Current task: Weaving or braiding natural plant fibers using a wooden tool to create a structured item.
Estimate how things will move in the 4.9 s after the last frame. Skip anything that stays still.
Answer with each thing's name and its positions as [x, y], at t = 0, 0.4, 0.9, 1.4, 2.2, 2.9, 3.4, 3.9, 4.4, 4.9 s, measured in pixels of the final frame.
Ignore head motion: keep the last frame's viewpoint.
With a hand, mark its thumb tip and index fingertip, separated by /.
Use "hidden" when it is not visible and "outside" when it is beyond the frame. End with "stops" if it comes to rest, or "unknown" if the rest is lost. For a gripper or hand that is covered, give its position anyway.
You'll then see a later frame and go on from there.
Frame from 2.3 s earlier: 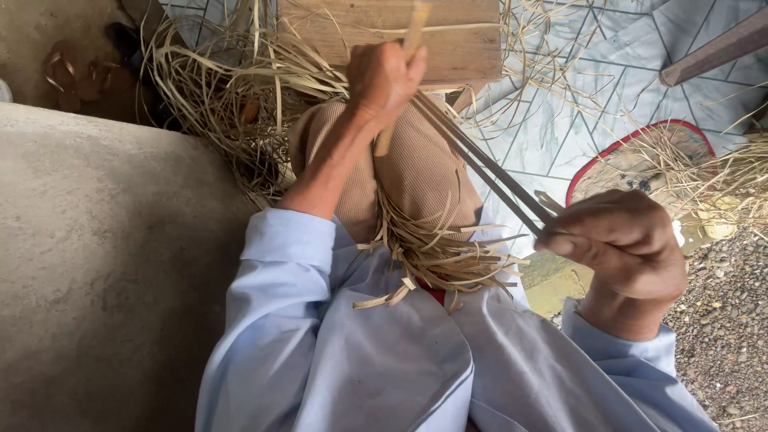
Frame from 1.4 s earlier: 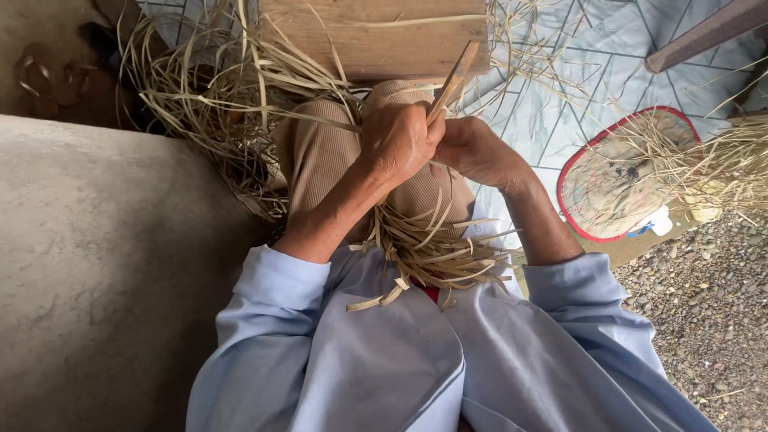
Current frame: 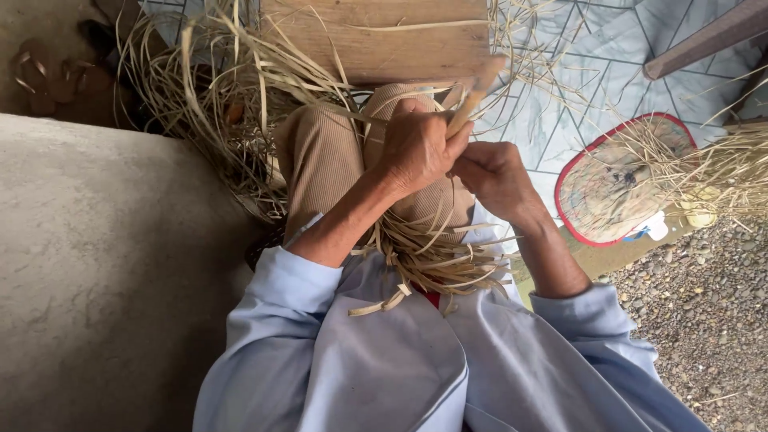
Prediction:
flat bamboo scraping stick: [462, 116] [373, 84] [191, 56] [404, 215] [199, 29] [495, 104] [356, 53] [473, 117] [484, 117] [394, 102]
bunch of long dried fiber strips: [444, 154] [444, 159] [353, 132] [455, 163] [377, 151] [475, 167] [467, 147] [456, 159] [454, 162] [470, 158]
left hand: [472, 121]/[448, 148] [386, 90]/[375, 111] [216, 52]/[211, 77] [448, 174]/[454, 153] outside/[224, 20] [499, 119]/[472, 135] [372, 38]/[361, 71] [475, 134]/[460, 152] [494, 127]/[463, 141] [411, 89]/[398, 116]
right hand: [456, 161]/[459, 182] [509, 199]/[506, 214] [492, 192]/[491, 210] [451, 157]/[447, 174] [473, 226]/[471, 239] [482, 183]/[483, 206] [587, 220]/[578, 211] [453, 157]/[455, 167] [462, 166]/[479, 190] [537, 191]/[533, 206]

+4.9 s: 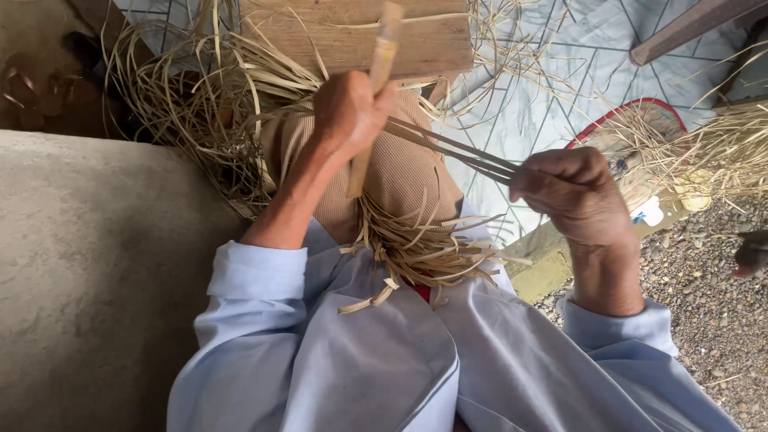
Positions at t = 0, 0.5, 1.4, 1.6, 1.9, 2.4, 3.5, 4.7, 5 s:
flat bamboo scraping stick: [374, 98] [167, 52] [234, 74] [127, 72] [285, 80] [325, 96] [343, 107] [339, 102] [331, 114]
bunch of long dried fiber strips: [450, 149] [383, 117] [356, 140] [321, 144] [361, 158] [389, 158] [411, 169] [438, 164] [430, 138]
left hand: [390, 85]/[379, 112] [191, 41]/[174, 62] [242, 50]/[244, 56] [139, 41]/[162, 67] [295, 77]/[290, 122] [354, 98]/[342, 117] [361, 122]/[349, 140] [352, 89]/[347, 117] [348, 97]/[336, 122]
right hand: [516, 177]/[513, 192] [487, 165]/[483, 178] [425, 182]/[429, 205] [449, 197]/[451, 216] [402, 180]/[413, 192] [429, 191]/[429, 210] [462, 193]/[461, 206] [522, 209]/[518, 195] [544, 145]/[552, 119]

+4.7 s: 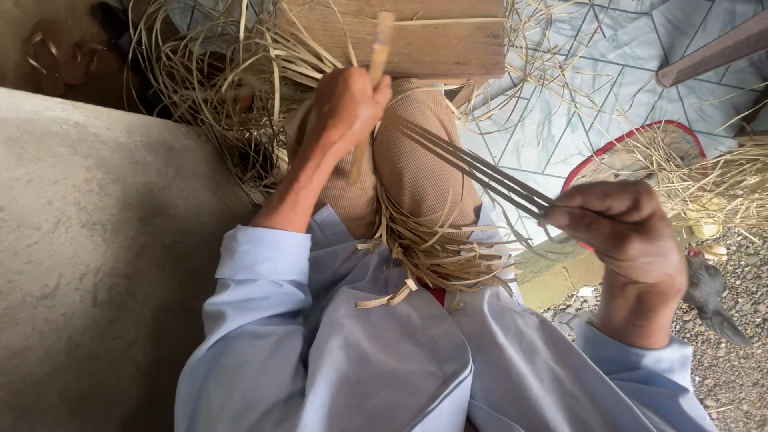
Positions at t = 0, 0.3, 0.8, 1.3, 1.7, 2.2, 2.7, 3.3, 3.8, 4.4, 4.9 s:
flat bamboo scraping stick: [372, 94] [363, 105] [437, 114] [348, 104] [252, 50] [409, 127] [209, 61] [338, 91] [381, 81] [422, 147] [215, 55]
bunch of long dried fiber strips: [468, 164] [460, 138] [430, 150] [421, 153] [428, 127] [432, 136] [357, 139] [404, 144] [424, 157] [441, 149] [365, 141]
left hand: [387, 82]/[379, 109] [382, 89]/[367, 113] [445, 125]/[429, 142] [360, 94]/[352, 116] [270, 42]/[260, 74] [413, 111]/[409, 111] [217, 29]/[230, 51] [375, 117]/[371, 129] [383, 86]/[379, 119] [427, 135]/[434, 119] [242, 41]/[255, 72]
right hand: [551, 218]/[549, 204] [578, 156]/[588, 131] [418, 157]/[429, 169] [479, 194]/[482, 212] [485, 166]/[480, 182] [437, 137]/[435, 157] [459, 202]/[462, 221] [425, 160]/[424, 168] [459, 189]/[459, 202] [446, 152]/[444, 163] [461, 200]/[459, 208]

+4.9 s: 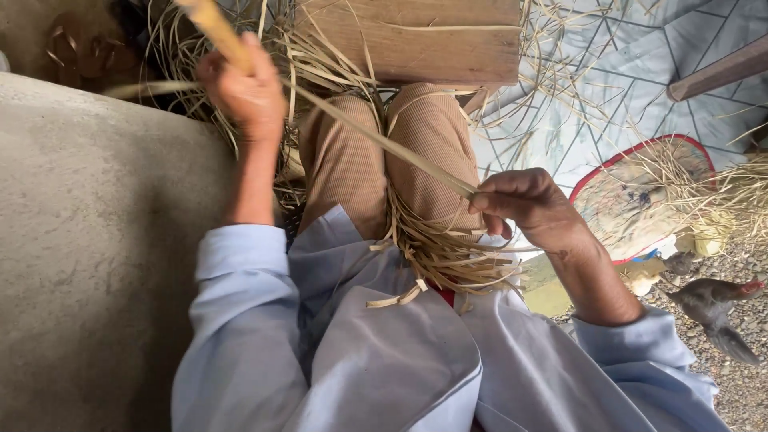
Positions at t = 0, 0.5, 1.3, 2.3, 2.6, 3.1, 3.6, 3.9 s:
flat bamboo scraping stick: [234, 50] [464, 124] [433, 96] [290, 43] [312, 50] [391, 86] [234, 29] [485, 141]
bunch of long dried fiber strips: [378, 139] [449, 167] [425, 147] [417, 154] [469, 141] [453, 146] [449, 165] [487, 189]
left hand: [261, 37]/[272, 68] [469, 142]/[449, 163] [439, 121]/[422, 137] [302, 48]/[297, 77] [343, 55]/[338, 63] [406, 90]/[395, 74] [251, 17]/[254, 54] [488, 163]/[448, 182]
right hand: [471, 201]/[468, 209] [448, 173]/[446, 184] [411, 154]/[418, 158] [526, 222]/[528, 238] [512, 181]/[503, 190] [471, 168]/[467, 183] [521, 218]/[516, 231] [467, 186]/[491, 210]

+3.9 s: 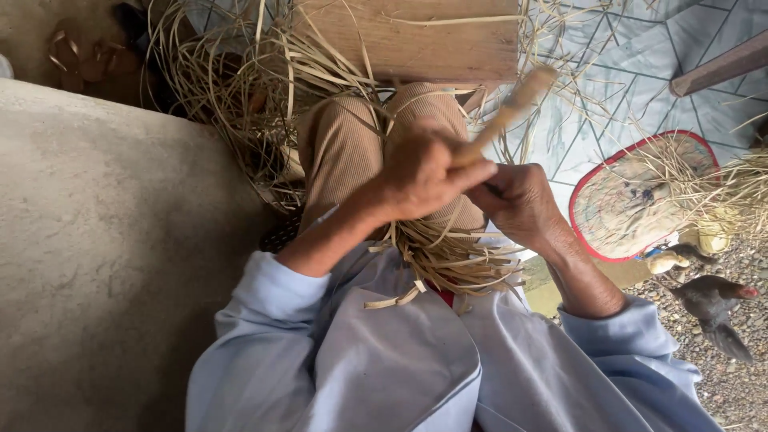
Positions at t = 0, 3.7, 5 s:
flat bamboo scraping stick: [482, 138] [337, 68] [323, 132]
bunch of long dried fiber strips: [486, 186] [449, 117] [386, 168]
left hand: [485, 160]/[446, 180] [413, 94]/[413, 99] [360, 148]/[360, 149]
right hand: [466, 184]/[491, 207] [455, 61]/[461, 63] [420, 181]/[412, 195]

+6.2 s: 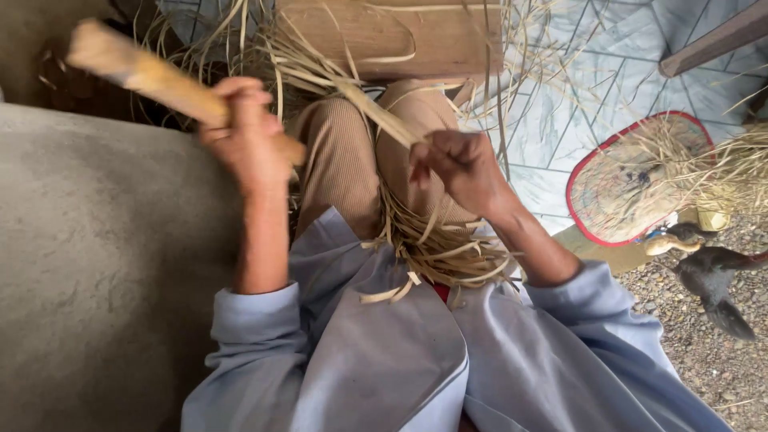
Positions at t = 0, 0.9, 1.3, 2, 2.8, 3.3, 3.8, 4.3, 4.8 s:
flat bamboo scraping stick: [186, 94] [240, 92] [314, 118] [374, 99] [354, 63] [280, 54] [444, 107] [365, 46] [329, 75]
bunch of long dried fiber strips: [382, 118] [390, 115] [387, 140] [396, 141] [387, 147] [394, 110] [434, 141] [403, 124] [401, 113]
left hand: [258, 98]/[256, 98] [301, 98]/[299, 91] [376, 118]/[359, 117] [393, 112]/[377, 114] [369, 57]/[363, 83] [309, 42]/[317, 83] [451, 115]/[424, 129] [381, 44]/[374, 64] [351, 66]/[345, 88]
right hand: [414, 154]/[411, 180] [418, 146]/[413, 169] [397, 154]/[394, 173] [411, 149]/[411, 159] [414, 163]/[422, 188] [440, 140]/[438, 162] [425, 140]/[427, 148] [430, 151]/[423, 165] [439, 138]/[437, 156]

